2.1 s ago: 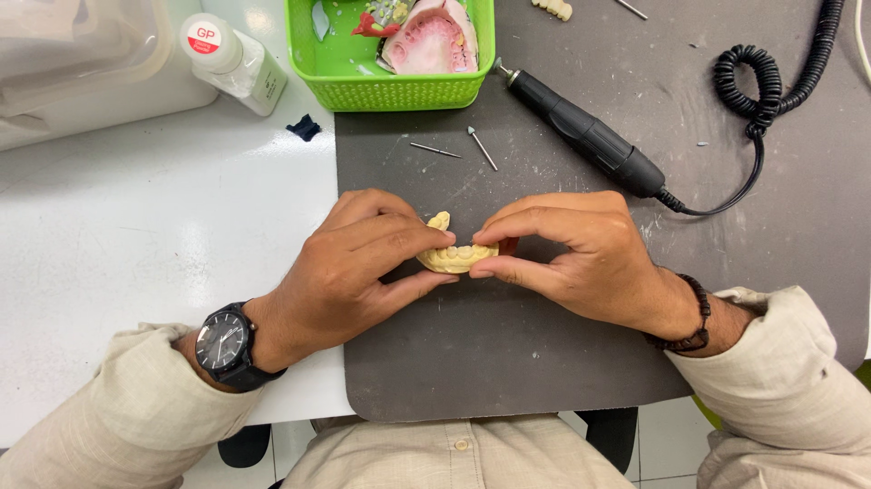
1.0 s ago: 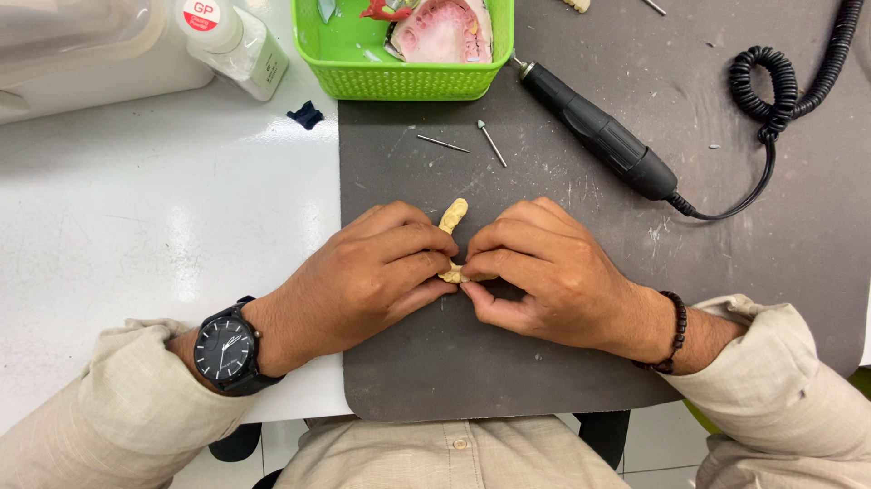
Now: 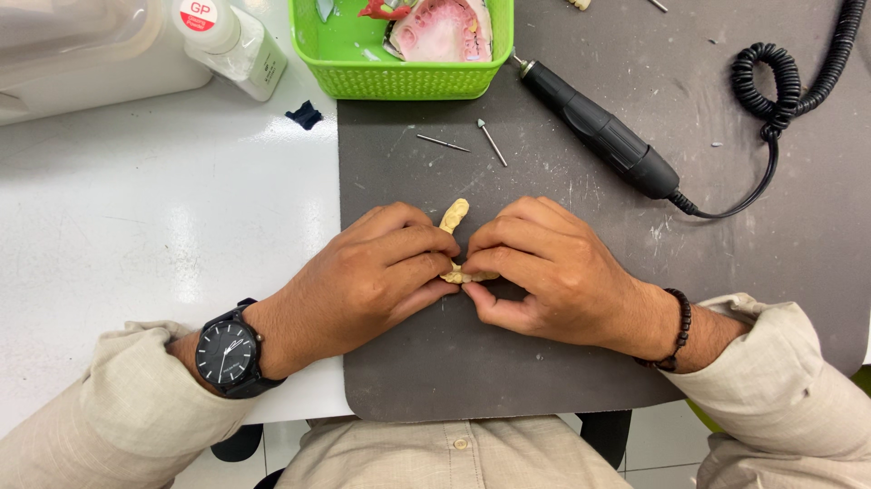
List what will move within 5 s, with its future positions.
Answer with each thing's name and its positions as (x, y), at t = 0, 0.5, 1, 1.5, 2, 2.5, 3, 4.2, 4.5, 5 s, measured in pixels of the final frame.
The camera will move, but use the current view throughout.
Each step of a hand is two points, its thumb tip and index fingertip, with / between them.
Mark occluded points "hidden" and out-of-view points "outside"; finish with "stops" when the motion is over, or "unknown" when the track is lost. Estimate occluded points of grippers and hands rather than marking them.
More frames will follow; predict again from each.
yellow dental arch model: (453, 276) (455, 274) (453, 277) (457, 275) (470, 280) (471, 280) (463, 269) (453, 272) (445, 277) (436, 274)
dark blue articulating paper piece: hidden hidden hidden hidden hidden hidden (516, 250) (501, 242) (478, 279) (479, 291)
left hand: (447, 298)/(450, 268) (448, 299)/(449, 267) (449, 298)/(452, 267) (446, 299)/(442, 271) (456, 303)/(455, 283) (455, 306)/(455, 284) (452, 300)/(452, 271) (467, 305)/(467, 244) (460, 287)/(472, 232) (452, 326)/(494, 319)
right hand: (476, 290)/(471, 272) (479, 283)/(481, 267) (474, 290)/(471, 270) (487, 294)/(485, 267) (483, 298)/(483, 275) (485, 300)/(486, 275) (516, 275)/(509, 233) (521, 244)/(527, 228) (498, 287)/(504, 259) (507, 294)/(490, 233)

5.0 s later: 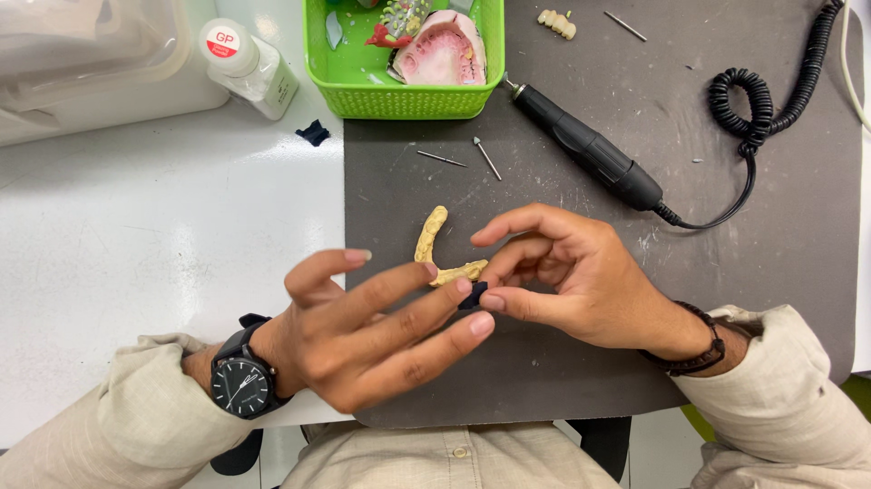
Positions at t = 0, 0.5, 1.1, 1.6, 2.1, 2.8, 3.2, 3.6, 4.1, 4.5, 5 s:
dark blue articulating paper piece: (472, 295) (472, 280) (470, 266) (470, 269) (468, 282) (482, 292) (483, 273) (466, 273) (459, 273) stops
left hand: (446, 324)/(483, 315) (453, 292)/(453, 199) (450, 283)/(449, 206) (449, 306)/(454, 269) (450, 291)/(444, 275) (447, 295)/(439, 283) (442, 283)/(434, 268) (445, 289)/(437, 277) (447, 290)/(436, 276) (447, 290)/(437, 280) (452, 288)/(445, 274)
right hand: (499, 297)/(482, 241) (499, 294)/(484, 231) (498, 277)/(496, 234) (493, 278)/(492, 265) (495, 297)/(462, 271) (497, 308)/(462, 278) (497, 287)/(478, 260) (481, 280)/(478, 257) (471, 285)/(483, 266) (470, 280)/(482, 261) (472, 278)/(475, 258)

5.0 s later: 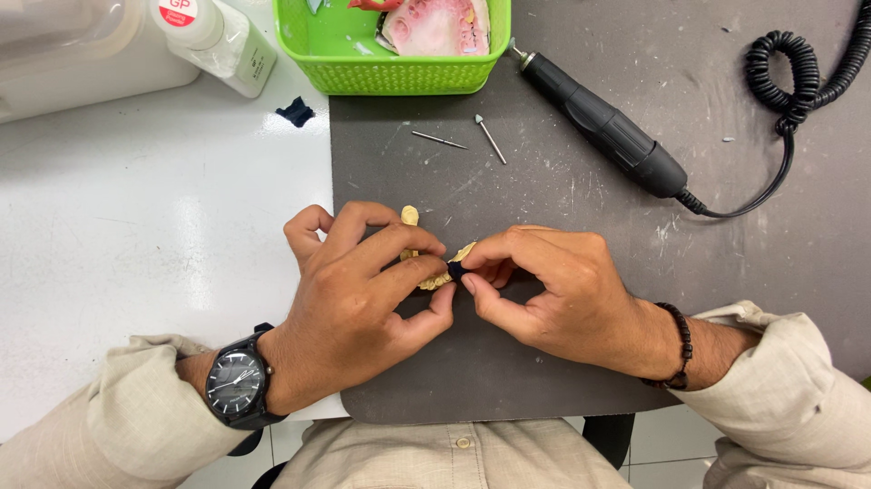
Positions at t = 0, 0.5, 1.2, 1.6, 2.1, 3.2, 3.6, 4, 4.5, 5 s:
yellow dental arch model: (433, 283) (435, 285) (424, 312) (480, 270) (480, 270) (427, 276) (427, 275) (428, 275) (445, 266) (457, 282)
dark blue articulating paper piece: (456, 270) (453, 265) (460, 220) stops
small ivory dental crown: hidden hidden hidden (473, 283) (489, 295) (450, 276) (449, 275) (449, 276) (461, 263) (461, 282)
left hand: (448, 293)/(440, 278) (416, 279)/(427, 258) (431, 269)/(435, 255) (459, 291)/(467, 282) (463, 300)/(478, 290) (425, 294)/(427, 277) (425, 295)/(430, 273) (426, 294)/(429, 274) (430, 289)/(442, 263) (442, 305)/(436, 294)
right hand: (470, 282)/(473, 260) (475, 279)/(476, 262) (470, 312)/(460, 285) (486, 301)/(507, 267) (489, 298)/(506, 267) (461, 282)/(452, 241) (458, 282)/(447, 240) (459, 283)/(446, 240) (472, 281)/(467, 243) (470, 301)/(462, 262)

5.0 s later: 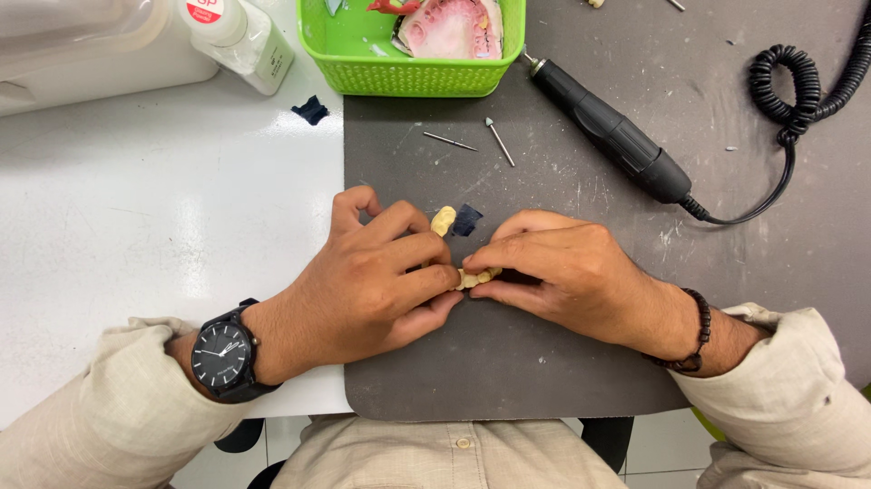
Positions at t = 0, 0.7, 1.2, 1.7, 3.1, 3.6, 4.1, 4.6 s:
yellow dental arch model: (465, 280) (453, 283) (453, 277) (453, 277) (449, 287) (434, 230) (443, 278) (463, 273)
dark blue articulating paper piece: (467, 220) (464, 224) (470, 246) (483, 252) (479, 270) (480, 265) (495, 269) (483, 248)
left hand: (449, 302)/(445, 291) (457, 315)/(445, 275) (456, 267)/(443, 174) (464, 279)/(466, 205) (466, 296)/(491, 235) (461, 288)/(511, 268) (456, 283)/(479, 275) (474, 313)/(475, 260)
right hand: (477, 299)/(472, 260) (478, 240)/(481, 217) (482, 255)/(486, 233) (497, 264)/(496, 224) (500, 279)/(506, 252) (502, 286)/(500, 242) (508, 272)/(509, 246) (499, 257)/(502, 238)

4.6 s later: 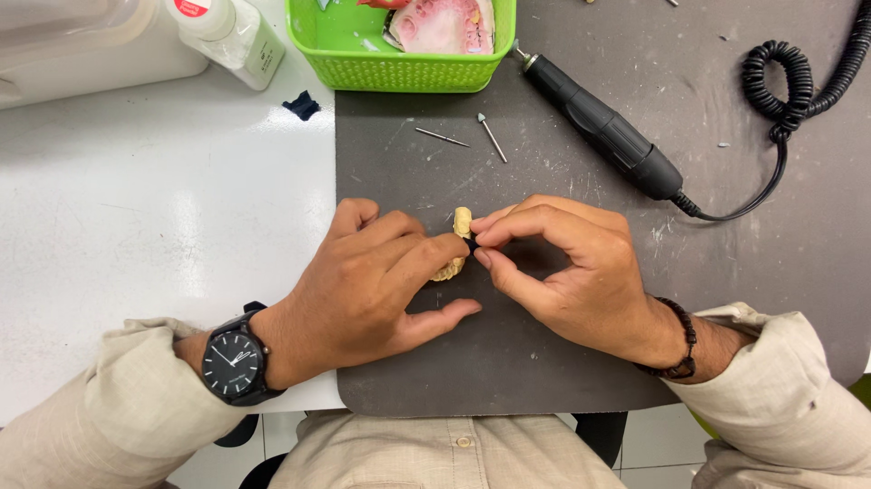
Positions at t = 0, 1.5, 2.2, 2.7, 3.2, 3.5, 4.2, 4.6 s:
yellow dental arch model: (449, 269) (427, 255) (443, 255) (445, 260) (440, 260) stops
small ivory dental crown: hidden (440, 249) (434, 269) stops
left hand: (460, 310)/(460, 256) (441, 257)/(427, 247) (429, 273)/(425, 261) (436, 280)/(436, 256) (437, 280)/(433, 257) stops
right hand: (485, 253)/(487, 234) (477, 257)/(481, 239) (496, 275)/(459, 243) (490, 256)/(484, 221) (472, 261)/(470, 228) stops

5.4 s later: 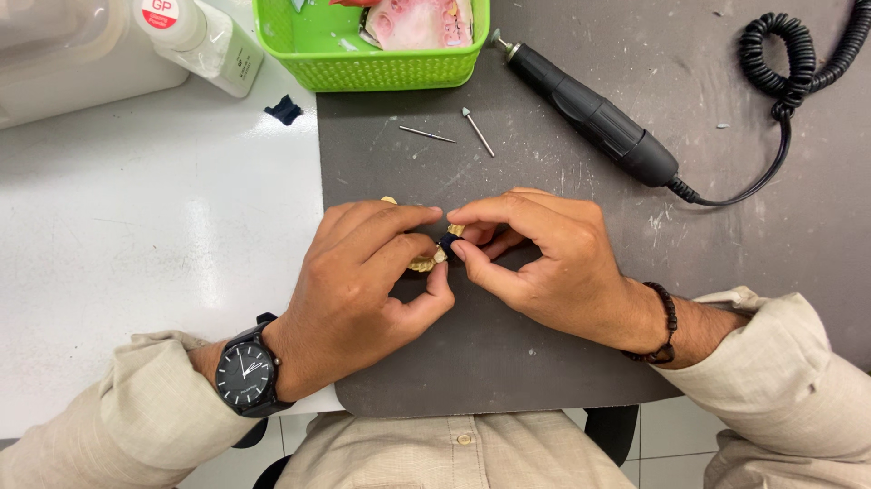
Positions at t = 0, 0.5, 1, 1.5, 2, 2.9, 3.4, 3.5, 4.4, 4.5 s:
yellow dental arch model: (425, 264) (433, 259) (438, 257) (416, 263) (381, 266) (320, 268) (356, 272) stops
dark blue articulating paper piece: (449, 244) (449, 237) (444, 238) (452, 243) (440, 240) (424, 241) (451, 234) (445, 242) (438, 272) (446, 266)
small ivory dental crown: (440, 257) (443, 250) (430, 267) (399, 267) (400, 256) (381, 244) (394, 236) (402, 243) (420, 281) (420, 277)
left hand: (440, 271)/(428, 256) (442, 264)/(432, 246) (432, 282)/(432, 260) (398, 276)/(393, 257) (394, 266)/(383, 254) (380, 259)/(362, 251) (388, 250)/(378, 244) (394, 258)/(385, 249) (412, 298)/(410, 273) (413, 293)/(409, 271)
right hand: (460, 247)/(458, 214) (459, 244)/(455, 207) (465, 257)/(459, 225) (481, 244)/(467, 212) (464, 250)/(462, 232) (470, 250)/(433, 236) (467, 239)/(460, 219) (465, 254)/(456, 234) (460, 284)/(448, 224) (463, 287)/(454, 228)

